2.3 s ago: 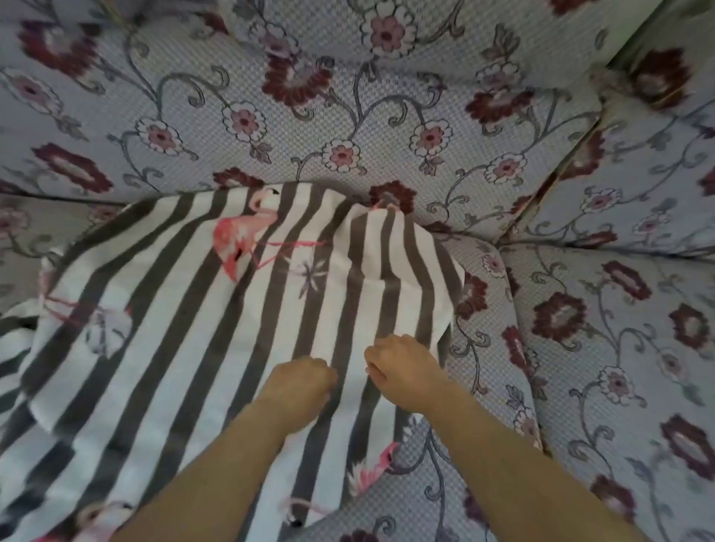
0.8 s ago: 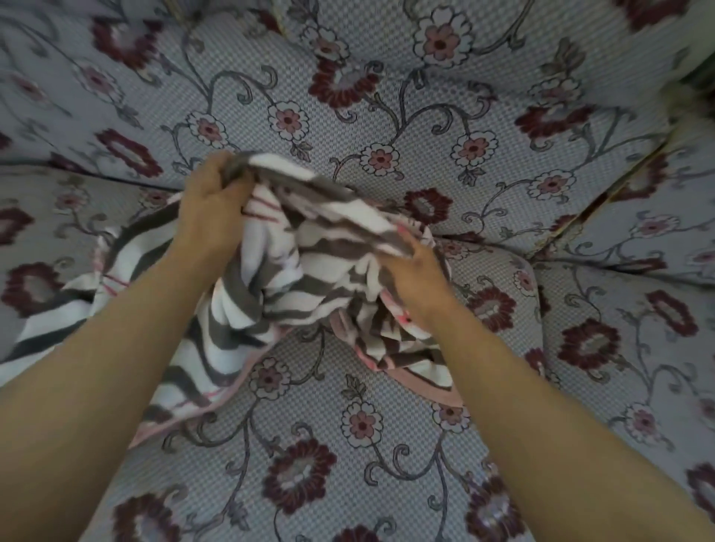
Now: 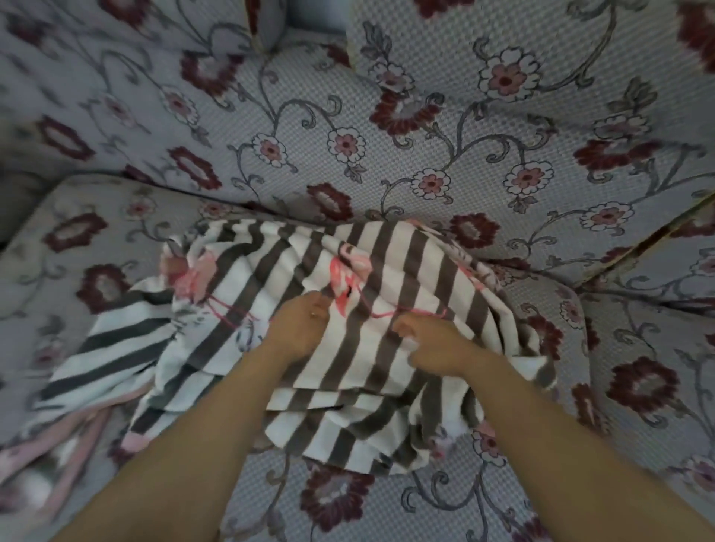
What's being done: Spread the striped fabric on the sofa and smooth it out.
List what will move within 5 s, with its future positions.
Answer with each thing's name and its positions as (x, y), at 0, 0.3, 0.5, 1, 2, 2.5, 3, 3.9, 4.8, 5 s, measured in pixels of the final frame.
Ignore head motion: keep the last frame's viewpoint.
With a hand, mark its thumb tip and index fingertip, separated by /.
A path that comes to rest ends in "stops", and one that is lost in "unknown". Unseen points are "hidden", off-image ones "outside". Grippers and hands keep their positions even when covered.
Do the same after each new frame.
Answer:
striped flamingo blanket: (313, 374) (289, 360) (286, 313) (149, 284) (262, 272) (243, 279) (177, 264) (229, 273) (182, 289) (195, 316)
left hand: (317, 314)/(328, 307) (169, 309)/(177, 293) (146, 337)/(137, 293) (27, 158)/(23, 147) (136, 317)/(124, 277) (183, 299)/(181, 287) outside (136, 311)/(141, 290) (33, 307)/(33, 305) (127, 323)/(121, 280)
right hand: (412, 358)/(392, 332) (265, 323)/(257, 296) (211, 306)/(193, 261) (179, 188)/(174, 186) (202, 271)/(206, 253) (219, 163)/(214, 151) (200, 168)/(203, 165) (155, 276)/(161, 260) (202, 240)/(203, 227) (178, 268)/(167, 250)

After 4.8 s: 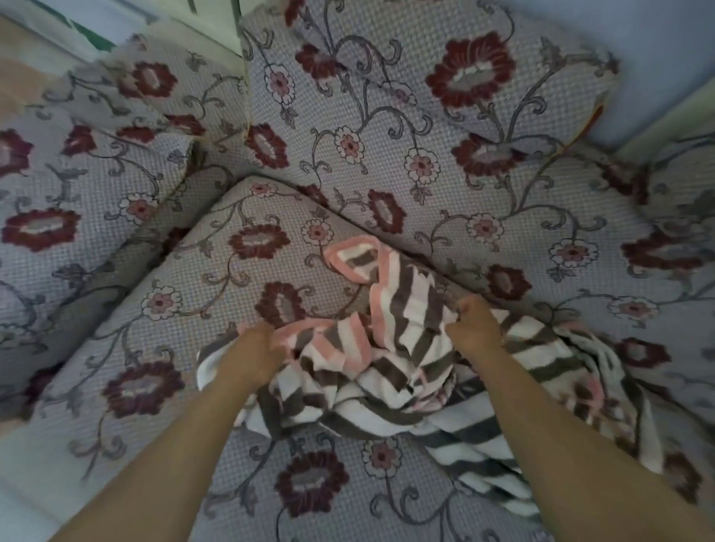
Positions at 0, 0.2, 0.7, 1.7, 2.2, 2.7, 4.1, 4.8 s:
striped flamingo blanket: (436, 374) (425, 395) (382, 362) (186, 285) (303, 312) (374, 335) (409, 357) (446, 407)
left hand: (281, 345)/(270, 336) (345, 376)/(337, 326) (247, 247)/(253, 239) (37, 272)/(54, 261) (238, 272)/(255, 253) (400, 402)/(421, 357) (444, 386)/(448, 368) (454, 354)/(461, 338)
right hand: (451, 326)/(453, 312) (411, 339)/(397, 315) (334, 313)/(327, 285) (99, 223)/(85, 179) (319, 269)/(316, 256) (446, 437)/(453, 386) (500, 389)/(494, 377) (521, 402)/(517, 373)

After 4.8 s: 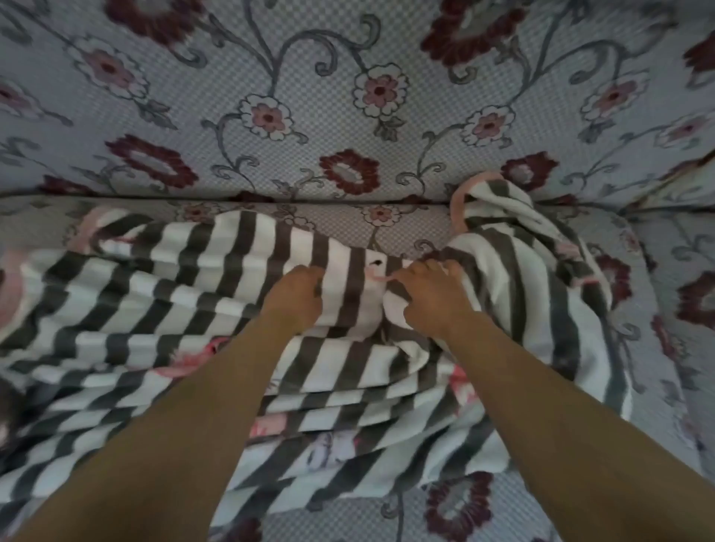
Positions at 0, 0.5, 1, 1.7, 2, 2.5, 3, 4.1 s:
striped flamingo blanket: (330, 358) (201, 364) (160, 395) (255, 420) (233, 425) (186, 435) (202, 468) (91, 488)
left hand: (313, 293)/(318, 267) (44, 290)/(34, 240) outside/(12, 301) (15, 448)/outside outside outside outside outside
right hand: (407, 304)/(394, 272) (185, 301)/(179, 272) (142, 321)/(150, 298) (188, 423)/(189, 416) (199, 429)/(195, 403) (161, 448)/(143, 405) (192, 456)/(167, 423) (73, 365)/(68, 380)

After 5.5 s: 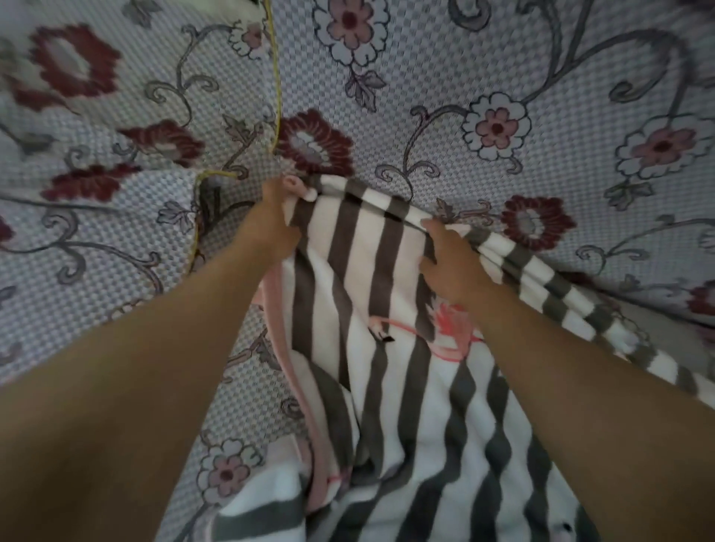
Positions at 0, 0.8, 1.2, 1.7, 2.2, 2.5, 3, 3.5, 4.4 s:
striped flamingo blanket: (441, 402) (397, 408) (368, 372) (382, 369) (360, 372) (360, 362) (402, 399) (510, 470) outside
left hand: (298, 225)/(281, 182) (275, 298)/(277, 253) (259, 300)/(269, 246) (250, 299)/(250, 281) (292, 296)/(271, 244) (291, 302)/(276, 259) (273, 346)/(258, 285) outside outside
right hand: (419, 256)/(425, 220) (311, 236)/(304, 212) (287, 215)/(288, 187) (296, 218)/(290, 182) (288, 215)/(290, 195) (290, 220)/(288, 194) (324, 282)/(310, 243) (336, 453)/(313, 402) outside

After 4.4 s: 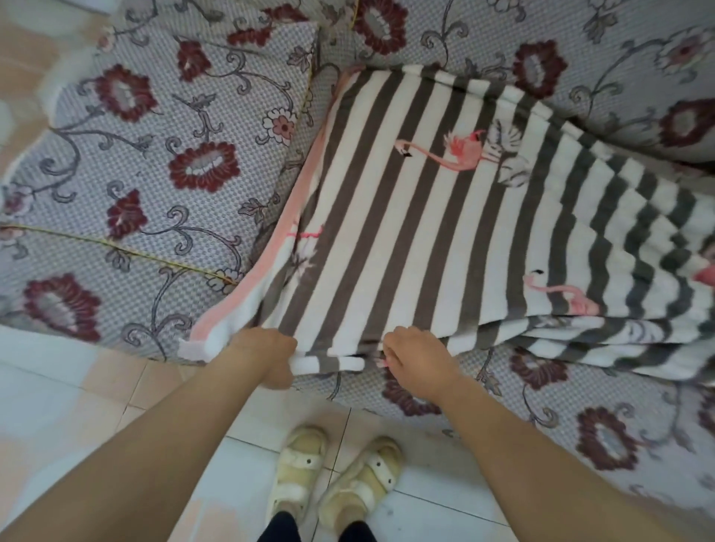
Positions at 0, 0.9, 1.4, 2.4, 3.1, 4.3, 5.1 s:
striped flamingo blanket: (503, 235) (520, 235) (515, 252) (507, 265) (466, 268) (413, 251) (426, 222)
left hand: (285, 371)/(287, 354) (341, 322)/(335, 290) (305, 353)/(304, 333) (276, 363)/(297, 341) (262, 358)/(267, 334) (251, 353)/(241, 350) (285, 330)/(258, 332)
right hand: (389, 350)/(391, 352) (405, 327)/(415, 311) (422, 316)/(416, 316) (394, 378)/(376, 374) (359, 322)/(348, 320) (279, 277)/(270, 276) (291, 255)/(279, 245)

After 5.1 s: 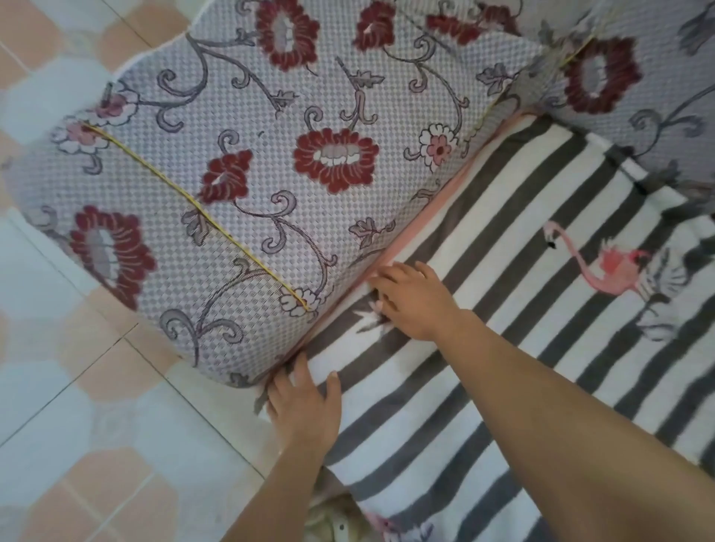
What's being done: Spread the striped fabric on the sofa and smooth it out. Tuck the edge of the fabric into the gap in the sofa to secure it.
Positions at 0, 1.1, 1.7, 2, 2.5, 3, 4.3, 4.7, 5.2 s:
striped flamingo blanket: (564, 346) (523, 327) (592, 350) (598, 390) (604, 447) (702, 505) (679, 436) outside outside
left hand: (331, 374)/(299, 357) (443, 261)/(411, 224) (404, 323)/(383, 276) (379, 331)/(346, 295) (331, 392)/(295, 351) outside/(477, 489) (631, 527)/(635, 505) outside outside
right hand: (380, 296)/(368, 275) (431, 206)/(428, 194) (419, 263)/(407, 237) (424, 317)/(409, 283) (429, 422)/(414, 382) outside/(527, 522) outside outside outside

